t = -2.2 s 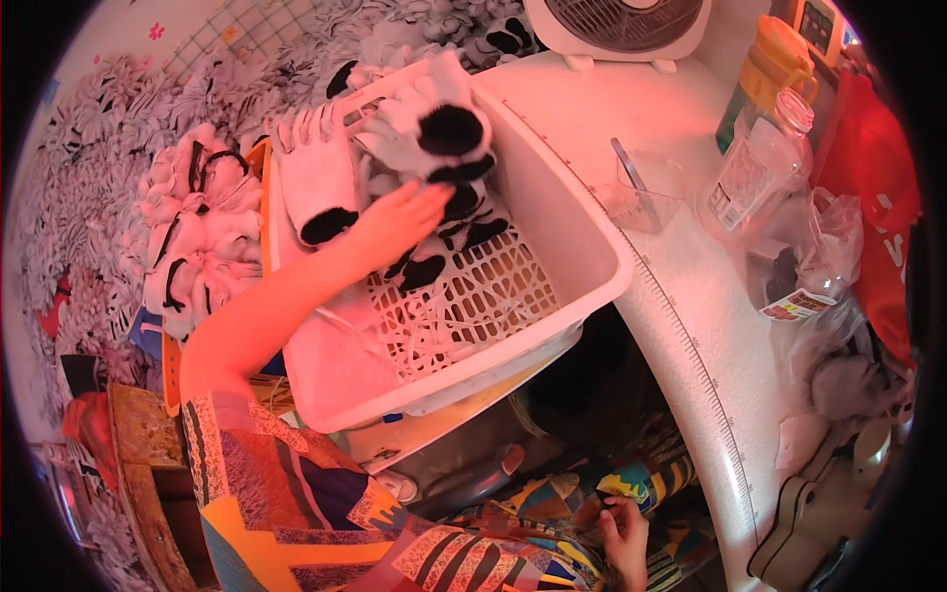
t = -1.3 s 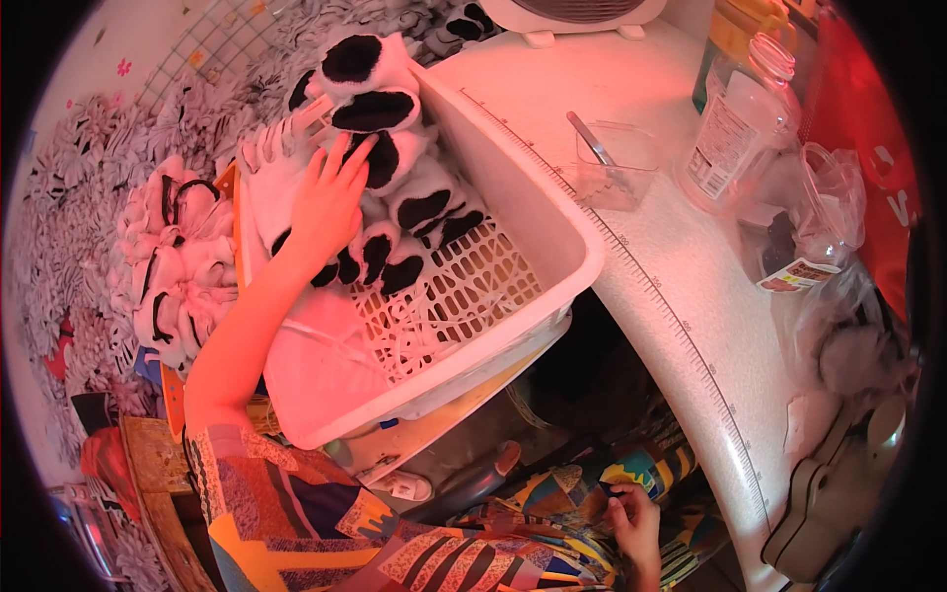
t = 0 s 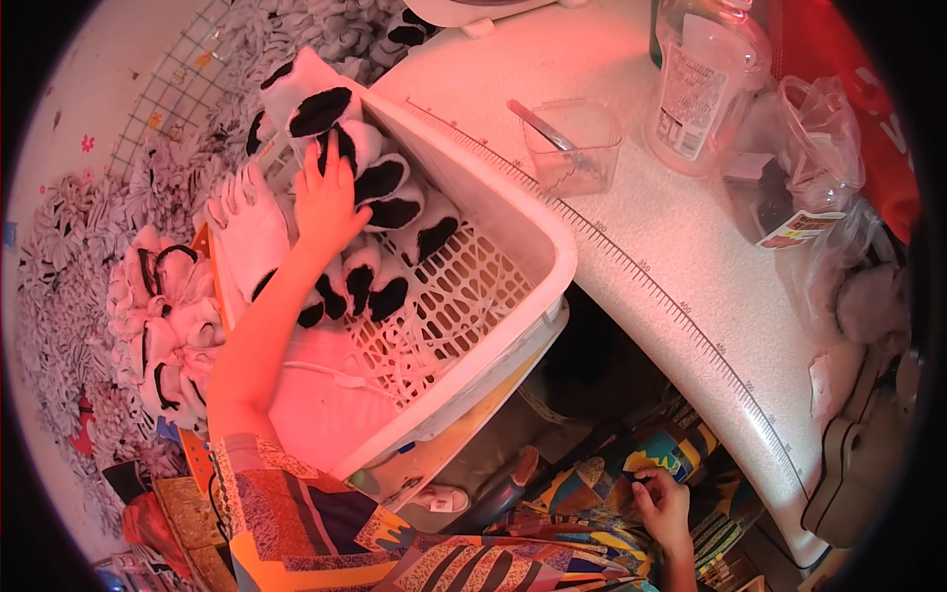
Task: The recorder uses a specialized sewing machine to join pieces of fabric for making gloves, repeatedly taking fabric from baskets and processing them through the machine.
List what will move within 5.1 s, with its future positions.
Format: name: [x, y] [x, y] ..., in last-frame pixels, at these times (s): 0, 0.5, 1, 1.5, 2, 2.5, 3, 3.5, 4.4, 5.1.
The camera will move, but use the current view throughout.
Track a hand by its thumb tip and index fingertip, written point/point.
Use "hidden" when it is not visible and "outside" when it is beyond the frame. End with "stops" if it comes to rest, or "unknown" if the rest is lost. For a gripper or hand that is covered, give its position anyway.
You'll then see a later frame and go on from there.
white glove with black lining: [291, 83] [294, 88] [321, 130] [297, 106] [327, 170] stops
white glove with black lining: [314, 112] [330, 118] [370, 192] [370, 192] [370, 192] [370, 192] [370, 192] [370, 192] hidden hidden
white glove with black lining: [254, 237] [254, 237] [254, 237] [254, 237] [254, 237] [180, 205] [273, 223] [306, 253] stops
stack of white fleece cutouts: [166, 318] [166, 318] [166, 318] [166, 318] [166, 318] [166, 318] [166, 318] [156, 345] [170, 367] [165, 360]
left hand: [361, 210]/[341, 160] [376, 200]/[356, 170] [334, 162]/[305, 124] [315, 158]/[300, 123] [331, 225]/[315, 185] [174, 240]/[189, 233] [275, 251]/[322, 250] [219, 277]/[203, 267] [269, 284]/[260, 277] [262, 282]/[260, 279]
right hand: [635, 487]/[640, 479] [637, 486]/[641, 481] [639, 482]/[641, 476] [645, 476]/[645, 468] [643, 476]/[644, 466] [648, 478]/[649, 470] [653, 490]/[654, 483] [661, 494]/[666, 491] [691, 481]/[698, 471] [687, 489]/[693, 482]

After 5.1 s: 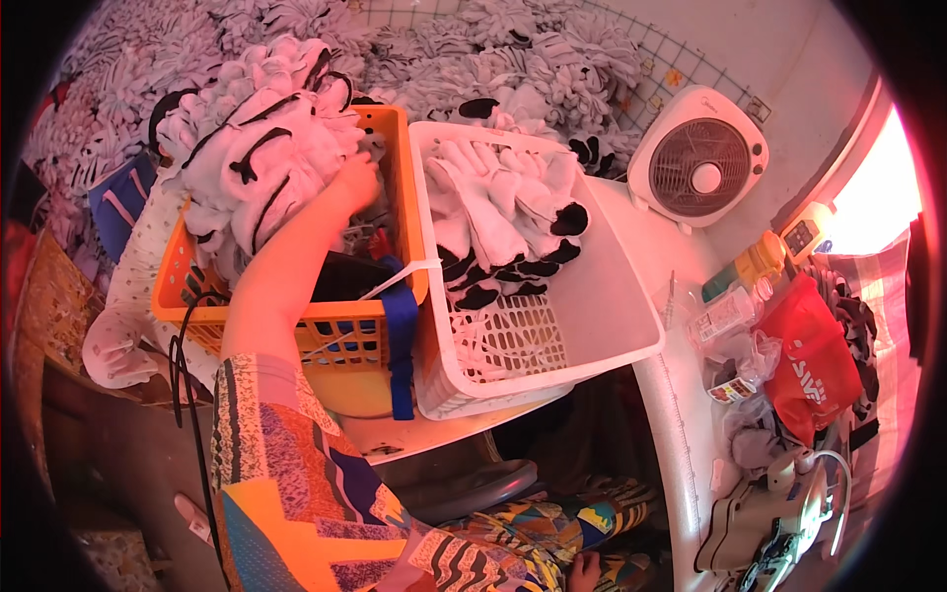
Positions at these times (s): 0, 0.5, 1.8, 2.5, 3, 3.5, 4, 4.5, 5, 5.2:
stack of white fleece cutouts: [266, 148] [259, 140] [335, 155] [335, 155] [335, 155] [335, 155] [335, 155] hidden hidden hidden
hand-shaped white and black fleece piece: hidden hidden [373, 87] [376, 92] [351, 85] [668, 449] [581, 542] [570, 508] [589, 523] [597, 522]
left hand: [358, 192]/[355, 187] [336, 164]/[337, 153] [371, 107]/[370, 106] [364, 108]/[370, 98] [316, 36]/[328, 12] [685, 498]/[699, 483] [564, 508]/[587, 486] [567, 470]/[598, 466] [559, 523]/[601, 513] [565, 528]/[602, 510]
right hand: [579, 554]/[581, 553] [578, 555]/[579, 553] [563, 550]/[568, 552] [570, 552]/[574, 554] [574, 552]/[580, 554] [665, 523]/[661, 473] [575, 566]/[586, 557] [593, 587]/[609, 583] outside/[572, 591] outside

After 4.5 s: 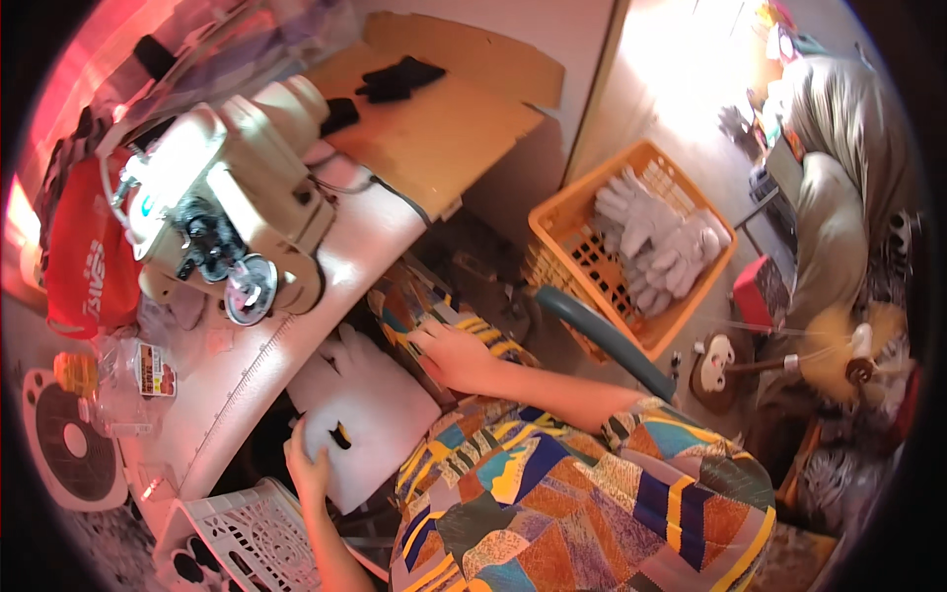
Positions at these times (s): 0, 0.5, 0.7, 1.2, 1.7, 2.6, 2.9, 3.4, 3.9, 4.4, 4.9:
hand-shaped white and black fleece piece: [363, 414] [361, 397] [355, 390] [356, 395] [371, 414] [389, 405] [385, 424] [381, 422] [384, 408] [374, 384] [328, 416]
oval white and black fleece piece: hidden hidden hidden hidden hidden [284, 125] [284, 125] [289, 119] [305, 46] [389, 52] [413, 339]
left hand: [327, 454]/[306, 424] [378, 431]/[343, 400] [378, 423]/[341, 396] [371, 424]/[333, 395] [364, 410]/[334, 375] [357, 408]/[341, 394] [359, 412]/[352, 402] [356, 404]/[353, 396] [363, 402]/[346, 384] [388, 411]/[378, 392] [400, 364]/[400, 351]
right hand: [427, 361]/[414, 342] [448, 400]/[440, 388] [443, 430]/[427, 406] [519, 343]/[513, 307] [537, 335]/[531, 301] [543, 294]/[533, 266] [419, 117]/[408, 104] [305, 142]/[307, 139] [346, 42]/[323, 54] [436, 87]/[426, 79] [454, 234]/[448, 216]

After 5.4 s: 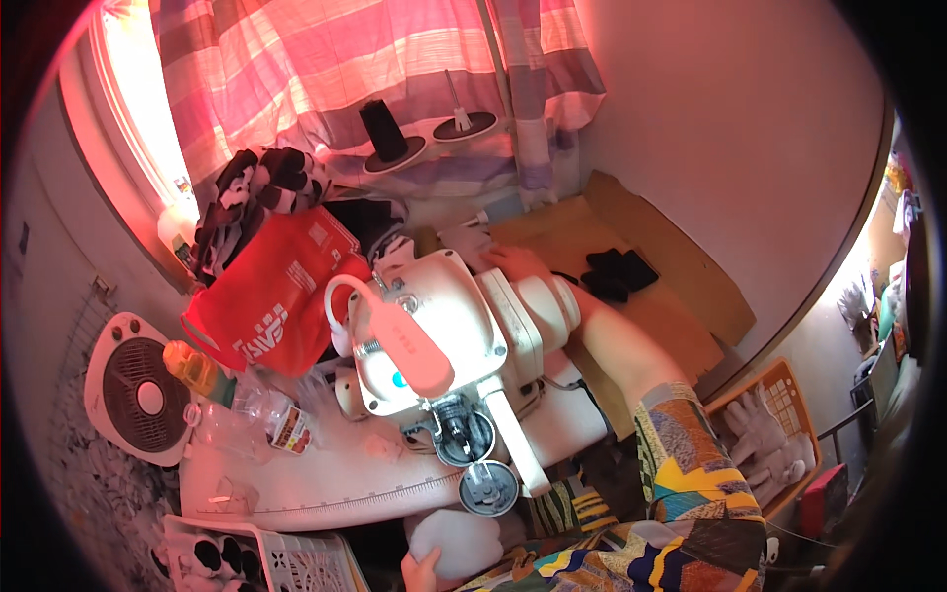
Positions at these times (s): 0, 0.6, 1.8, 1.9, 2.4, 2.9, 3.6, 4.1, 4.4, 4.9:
hand-shaped white and black fleece piece: [496, 530] hidden [461, 532] [472, 535] [504, 548] [481, 555] [479, 555] [462, 522] [481, 554] [462, 559]
oval white and black fleece piece: [454, 543] [479, 532] [516, 512] [545, 512] [537, 585] [497, 572] [499, 562] [478, 520] [497, 566] [491, 556]
oval white and black fleece piece: [466, 243] [600, 241] [617, 347] stops
left hand: [439, 550]/[435, 539] [457, 535]/[455, 517] [425, 534]/[425, 525] [434, 540]/[433, 534] [481, 520]/[479, 521] [484, 538]/[487, 537] [492, 544]/[493, 534] [474, 489]/[467, 482] [483, 506]/[480, 502] [489, 526]/[489, 522]
right hand: [496, 279]/[487, 258] [633, 276]/[620, 240] [513, 492]/[513, 493] [546, 481]/[543, 480] [537, 556]/[540, 549] [505, 547]/[510, 534] [510, 541]/[508, 520] [507, 491]/[514, 478] [528, 547]/[528, 535] [507, 525]/[502, 502]

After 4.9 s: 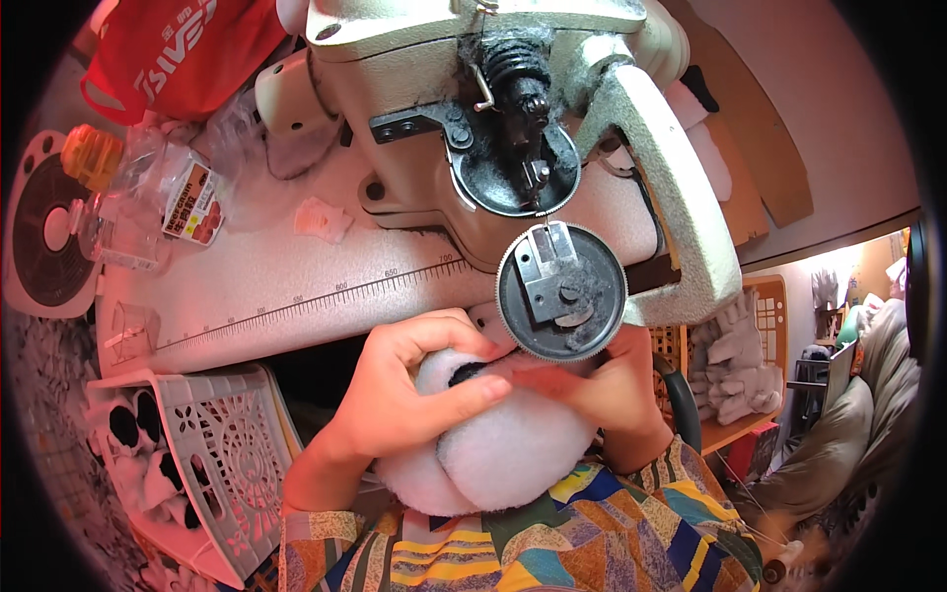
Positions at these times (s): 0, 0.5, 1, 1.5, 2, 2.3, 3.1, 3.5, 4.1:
hand-shaped white and black fleece piece: [429, 422] [432, 267] [412, 224] [393, 200] [384, 226] [406, 217] [391, 207] [396, 218] [431, 252]
oval white and black fleece piece: [515, 441] [478, 325] [457, 321] [469, 326] [463, 318] [472, 319] [486, 332] [481, 339] [478, 337]
left hand: [495, 372]/[493, 365] [454, 276]/[473, 244] [457, 259]/[478, 227] [484, 256]/[498, 224] [418, 267]/[426, 256] [443, 319]/[462, 276] [451, 252]/[461, 243] [459, 271]/[455, 244] [481, 257]/[467, 242]
right hand: [517, 373]/[515, 329] [512, 257]/[523, 234] [488, 245]/[503, 220] [524, 253]/[534, 236] [549, 275]/[599, 233] [449, 367]/[514, 343] [493, 339]/[497, 315] [435, 395]/[448, 385] [420, 401]/[452, 386]

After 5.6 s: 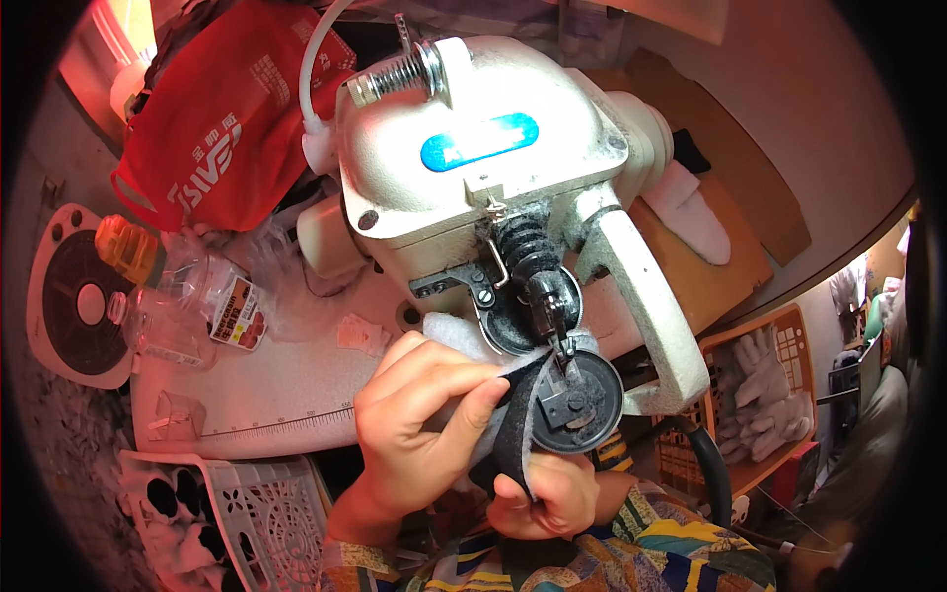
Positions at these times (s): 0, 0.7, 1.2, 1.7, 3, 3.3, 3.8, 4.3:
hand-shaped white and black fleece piece: [466, 370] [495, 422] [467, 348] [478, 400] [419, 351] [461, 387] [477, 401] [457, 449]
left hand: [499, 383]/[491, 374] [489, 379]/[516, 400] [508, 369]/[481, 383] [489, 394]/[479, 380] [445, 379]/[445, 370] [473, 386]/[467, 375] [507, 381]/[504, 364] [439, 371]/[520, 359]
right hand: [484, 476]/[498, 465] [502, 467]/[504, 442] [476, 499]/[506, 501] [459, 502]/[487, 500] [477, 485]/[496, 485] [473, 486]/[492, 487] [481, 472]/[485, 463] [485, 467]/[499, 453]

